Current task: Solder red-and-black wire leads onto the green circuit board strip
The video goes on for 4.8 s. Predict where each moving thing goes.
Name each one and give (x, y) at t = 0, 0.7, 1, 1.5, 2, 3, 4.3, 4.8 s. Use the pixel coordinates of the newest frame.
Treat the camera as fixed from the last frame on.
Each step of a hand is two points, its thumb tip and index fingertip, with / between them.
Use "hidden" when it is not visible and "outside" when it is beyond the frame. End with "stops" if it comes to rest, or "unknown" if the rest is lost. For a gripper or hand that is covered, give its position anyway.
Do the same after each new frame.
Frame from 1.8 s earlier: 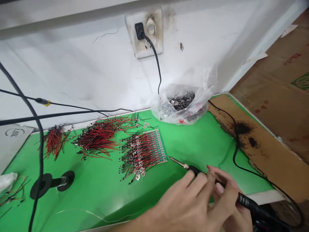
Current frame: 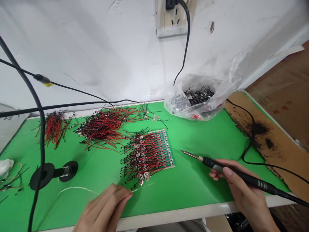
black soldering iron: (228, 171) (207, 136) (205, 138) (203, 138) stops
thin silver solder wire: hidden (122, 136) (124, 134) (124, 135) (124, 137) (117, 140) (112, 150) (112, 150)
short black lead with metal tab: (158, 119) (158, 119) (158, 119) (158, 119) (158, 119) (158, 119) (151, 117) (147, 120)
right hand: (223, 169)/(215, 160) (200, 135)/(195, 133) (198, 137)/(194, 134) (195, 138)/(193, 135) (194, 141)/(192, 136) (194, 143)/(192, 137) (193, 140)/(192, 137) (193, 140)/(191, 137)

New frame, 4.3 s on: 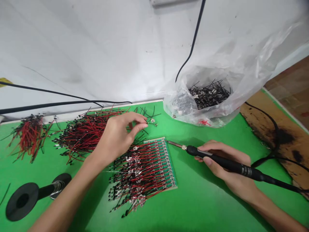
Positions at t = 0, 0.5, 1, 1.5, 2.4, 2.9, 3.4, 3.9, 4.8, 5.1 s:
black soldering iron: (215, 159) (215, 158) (215, 158) (214, 158) (214, 160) (214, 160) (214, 169) (212, 177) stops
short black lead with metal tab: (146, 122) (142, 128) hidden hidden hidden hidden hidden hidden hidden hidden
left hand: (147, 125)/(146, 125) (142, 129)/(141, 126) (148, 148)/(151, 146) (150, 151)/(153, 147) (150, 151)/(154, 146) (150, 151)/(154, 145) stops
right hand: (201, 156)/(199, 153) (201, 156)/(199, 152) (201, 157)/(199, 152) (202, 158)/(199, 152) (203, 159)/(201, 152) (203, 161)/(200, 153) (203, 166)/(196, 157) (202, 173)/(193, 162) (203, 170)/(192, 163) (203, 169)/(192, 163)

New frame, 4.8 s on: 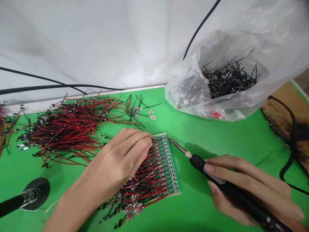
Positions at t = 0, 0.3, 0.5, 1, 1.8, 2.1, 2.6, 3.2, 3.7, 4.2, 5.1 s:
black soldering iron: (230, 190) (230, 190) (229, 190) (231, 192) (239, 161) (241, 162) (239, 151) (247, 150) (241, 160) (267, 153) (237, 160)
thin silver solder wire: (54, 204) (54, 204) (54, 204) (54, 204) (54, 204) (54, 204) (54, 204) (59, 195) (53, 182) (43, 195) (50, 217)
left hand: (148, 150)/(153, 143) (148, 150)/(154, 143) (148, 151)/(153, 143) (148, 150)/(153, 143) (147, 148)/(151, 145) (146, 149)/(152, 143) (145, 180)/(145, 183) (145, 172)/(143, 164) (131, 164)/(135, 161) (113, 193)/(123, 188) (106, 227)/(120, 210)
right hand: (214, 176)/(204, 171) (215, 176)/(205, 172) (215, 177)/(206, 171) (218, 178)/(209, 173) (227, 161)/(222, 152) (223, 159)/(220, 149) (236, 151)/(222, 139) (237, 143)/(227, 138) (227, 157)/(217, 148) (257, 148)/(247, 141) (227, 156)/(217, 151)

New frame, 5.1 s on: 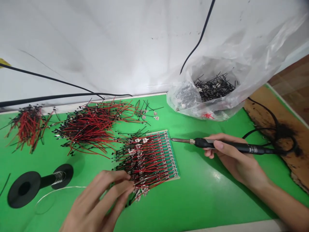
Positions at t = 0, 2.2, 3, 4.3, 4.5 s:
thin silver solder wire: (80, 187) (103, 152) (109, 151) (104, 153) (115, 157)
left hand: (123, 193)/(132, 184) (148, 149)/(154, 145) (150, 148)/(155, 146) (150, 153)/(155, 153) (146, 156)/(150, 157)

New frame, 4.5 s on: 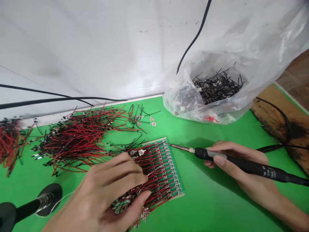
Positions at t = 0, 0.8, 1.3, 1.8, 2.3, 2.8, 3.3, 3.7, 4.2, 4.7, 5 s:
short black lead with metal tab: (154, 124) (154, 124) (155, 120) (142, 148) hidden hidden hidden hidden hidden hidden hidden
left hand: (142, 180)/(147, 180) (141, 122)/(144, 123) (146, 123)/(147, 122) (148, 152)/(150, 152) (134, 164)/(147, 157) (146, 159)/(151, 157) (154, 154)/(158, 154) (156, 154)/(158, 154) stops

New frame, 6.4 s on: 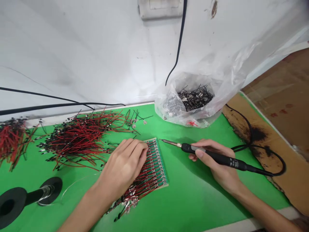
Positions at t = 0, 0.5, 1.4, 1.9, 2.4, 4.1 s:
black soldering iron: (205, 153) (200, 154) (204, 160) (204, 160) (202, 161) (201, 161)
thin silver solder wire: (84, 178) (84, 178) (84, 178) (82, 182) (91, 169) hidden
left hand: (147, 152)/(148, 151) (145, 153)/(147, 151) (144, 160)/(145, 156) (140, 164)/(139, 167) (140, 158)/(143, 154) unknown
right hand: (194, 150)/(192, 148) (190, 153)/(189, 146) (194, 157)/(191, 153) (194, 158)/(191, 154) (192, 158)/(190, 155) (190, 156)/(188, 154)

